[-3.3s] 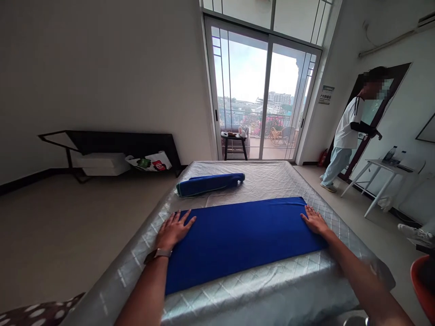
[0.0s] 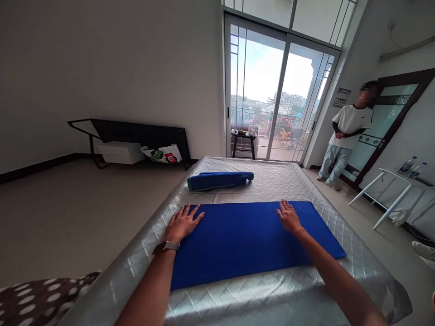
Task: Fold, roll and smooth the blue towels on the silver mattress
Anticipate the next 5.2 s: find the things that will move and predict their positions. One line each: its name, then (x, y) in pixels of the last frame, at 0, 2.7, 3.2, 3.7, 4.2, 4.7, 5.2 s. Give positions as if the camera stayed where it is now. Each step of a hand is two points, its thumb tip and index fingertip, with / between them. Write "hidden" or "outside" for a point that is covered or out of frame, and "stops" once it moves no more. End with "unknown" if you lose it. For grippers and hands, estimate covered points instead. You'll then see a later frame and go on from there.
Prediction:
flat blue towel: (248, 238) hidden (237, 245) (214, 244) (220, 244) (265, 244) (354, 284)

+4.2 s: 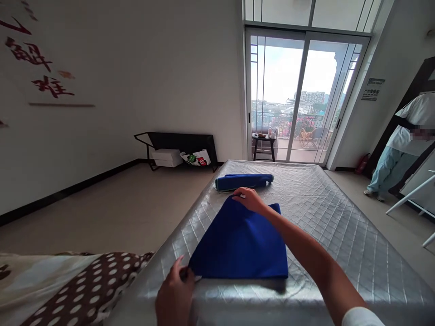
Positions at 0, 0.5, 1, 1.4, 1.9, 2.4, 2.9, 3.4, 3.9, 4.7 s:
flat blue towel: (243, 243) (264, 229) (292, 235) (314, 274) (292, 223) (270, 236) (275, 240) (292, 275) (287, 219) (278, 223)
left hand: (189, 266)/(184, 257) (208, 213)/(207, 210) (212, 186)/(211, 182) (242, 208)/(231, 199) (246, 226)/(248, 220) (223, 262)/(226, 253) (223, 259)/(224, 252) (217, 239)/(214, 230) (244, 175)/(239, 174) (243, 239)/(238, 241)
right hand: (231, 196)/(230, 196) (300, 172)/(298, 173) (357, 180)/(346, 180) (387, 192)/(378, 189) (289, 167)/(287, 159) (311, 277)/(306, 270) (325, 265)/(319, 258) (377, 250)/(362, 240) (339, 184)/(335, 182) (321, 251)/(313, 247)

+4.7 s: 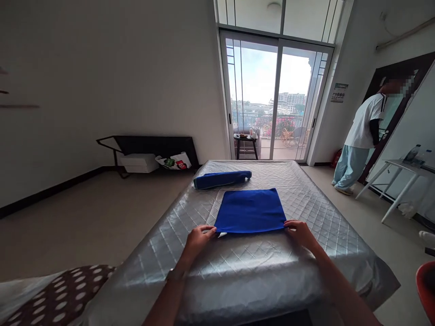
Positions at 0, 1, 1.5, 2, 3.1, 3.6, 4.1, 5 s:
flat blue towel: (250, 210) (247, 219) stops
left hand: (218, 227)/(215, 230) (249, 229)/(251, 227) (240, 234)/(236, 222) (224, 240)/(218, 227) (229, 214)/(221, 207) (229, 215)/(219, 209) (266, 208)/(262, 199) (259, 202)/(254, 196)
right hand: (287, 229)/(281, 227) (275, 220)/(274, 213) (270, 221)/(274, 211) (269, 211)/(272, 203) (268, 207)/(272, 200) (266, 199)/(270, 193) stops

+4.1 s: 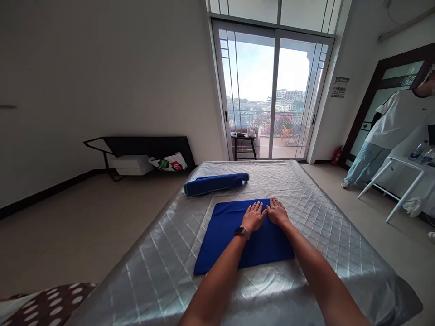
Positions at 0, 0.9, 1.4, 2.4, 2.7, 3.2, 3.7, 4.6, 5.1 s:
left hand: (266, 215)/(261, 204) (257, 209)/(253, 200) (234, 209)/(227, 202) (226, 211)/(218, 205) (250, 215)/(246, 206) (246, 221)/(242, 212) (226, 226)/(219, 216) (270, 233)/(270, 220) unknown
right hand: (267, 205)/(270, 198) (267, 205)/(270, 198) (266, 205)/(270, 198) (267, 209)/(271, 201) (266, 209)/(271, 201) (267, 209)/(271, 201) (268, 214)/(272, 205) (271, 228)/(274, 215) (270, 227)/(275, 215)

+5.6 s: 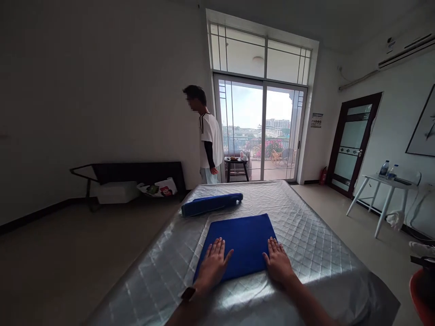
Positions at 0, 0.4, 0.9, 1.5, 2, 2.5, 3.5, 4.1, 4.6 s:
left hand: (231, 252)/(226, 241) (264, 254)/(261, 243) unknown
right hand: (264, 251)/(268, 239) (265, 253)/(267, 239) (263, 250)/(267, 238) (261, 235)/(266, 226) (261, 236)/(265, 226) (260, 229)/(264, 221) (259, 221)/(262, 214) stops

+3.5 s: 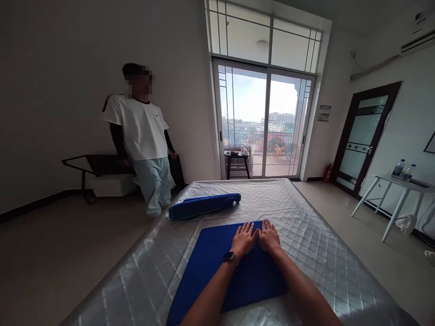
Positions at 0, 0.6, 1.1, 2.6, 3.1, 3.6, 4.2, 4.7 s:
left hand: (257, 233)/(256, 223) (211, 235)/(202, 229) (209, 236)/(200, 229) (217, 233)/(208, 227) (258, 243)/(257, 230) (217, 259)/(213, 245) (210, 266)/(211, 248) (199, 272)/(198, 256)
right hand: (259, 229)/(263, 219) (258, 228)/(262, 219) (256, 228)/(261, 219) (258, 238)/(262, 226) (259, 242)/(263, 229) (258, 240)/(263, 228) (264, 267)/(269, 249) (263, 266)/(269, 248)

